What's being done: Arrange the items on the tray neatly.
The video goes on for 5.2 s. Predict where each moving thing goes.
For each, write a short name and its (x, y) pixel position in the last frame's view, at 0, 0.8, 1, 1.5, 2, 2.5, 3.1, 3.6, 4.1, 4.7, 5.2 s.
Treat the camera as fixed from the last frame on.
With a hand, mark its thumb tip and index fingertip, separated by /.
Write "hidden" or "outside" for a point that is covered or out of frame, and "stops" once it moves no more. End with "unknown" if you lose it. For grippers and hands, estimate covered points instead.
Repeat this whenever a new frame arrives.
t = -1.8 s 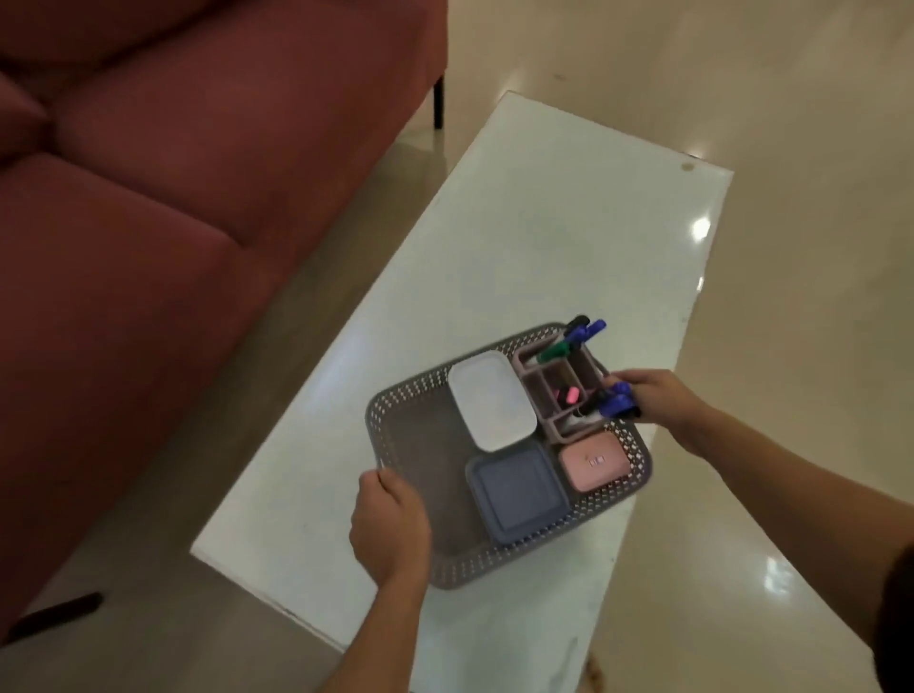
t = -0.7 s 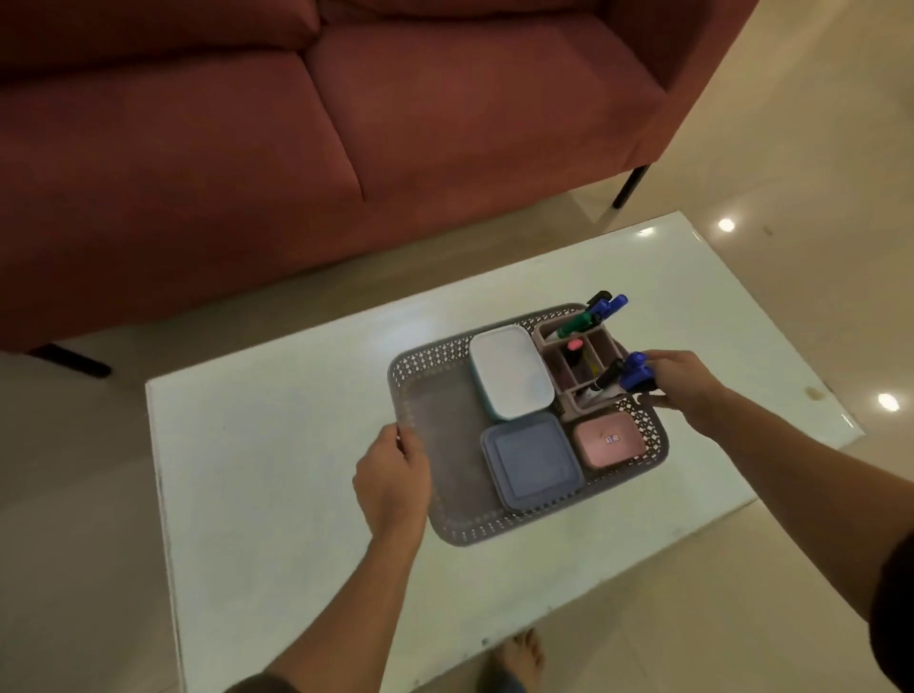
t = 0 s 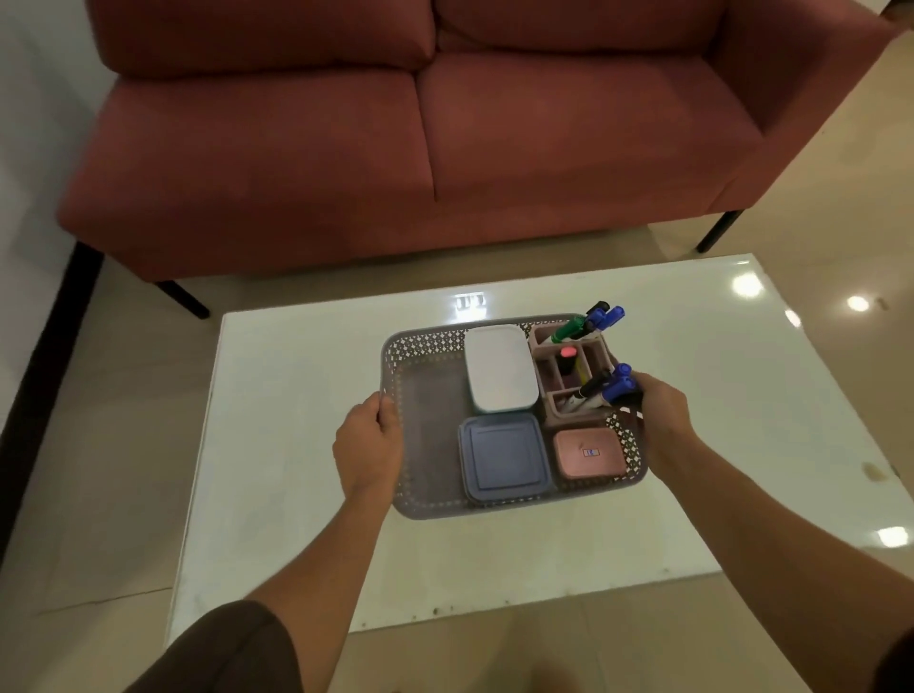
gray perforated tray: (511, 416) (549, 422) stops
teal box with white lid: (501, 367) (535, 379) (534, 379) (539, 380) (511, 381) (504, 383) (476, 381) stops
pen organizer with markers: (574, 370) (601, 379) (600, 378) (600, 378) (600, 378) (600, 378) (600, 378) (600, 380) (577, 374) (556, 367) (560, 363)
blue square plastic box: (504, 456) (546, 461) stops
small pink box: (590, 451) (621, 453) stops
left hand: (380, 399)/(390, 427) (422, 421)/(426, 431) (438, 421)/(413, 409) (528, 365)/(533, 334) (470, 395)/(459, 388) (459, 367)/(446, 380) (435, 383)/(423, 393) (568, 332)/(567, 335) (528, 361)/(518, 371) (520, 381)/(514, 401) (511, 446)/(485, 441)
right hand: (626, 384)/(613, 383) (653, 388)/(640, 382) (679, 389)/(665, 387) (548, 440)/(553, 439) (537, 404)/(533, 421) (544, 383)/(544, 402) (518, 385)/(523, 392) (623, 417)/(619, 421) (618, 378)/(614, 384) (599, 354)/(594, 361) (573, 443)/(575, 448)

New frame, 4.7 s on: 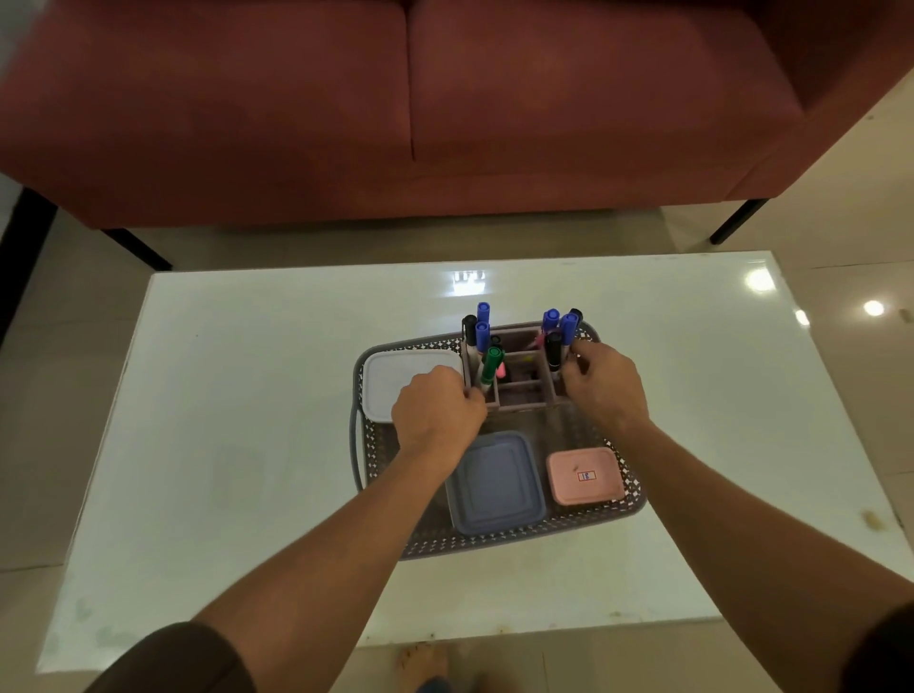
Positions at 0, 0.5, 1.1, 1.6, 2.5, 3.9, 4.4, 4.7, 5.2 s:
teal box with white lid: (408, 384) (408, 384) (408, 384) (408, 384) (408, 384) (428, 389) stops
pen organizer with markers: (517, 372) (521, 369) (521, 369) (521, 369) (521, 369) (536, 375) stops
blue square plastic box: (496, 481) (488, 481) (454, 474) (455, 476) (450, 480) (450, 480) (452, 481) (449, 479) (445, 474)
small pink box: (584, 476) (584, 476) (584, 476) (584, 471) (531, 463) (531, 463) (533, 464) (535, 461) (541, 460)
left hand: (471, 386)/(461, 409) (451, 462)/(425, 452) (416, 457)/(411, 468) (500, 499)/(472, 442) (430, 428)/(402, 391) (420, 431)/(439, 396) (483, 510)/(468, 460) (501, 520)/(489, 447) (504, 498)/(484, 434)
right hand: (570, 360)/(564, 367) (525, 465)/(528, 469) (503, 451)/(512, 461) (578, 498)/(570, 437) (556, 418)/(582, 407) (583, 403)/(586, 400) (536, 491)/(540, 451) (549, 492)/(530, 442) (549, 504)/(534, 446)

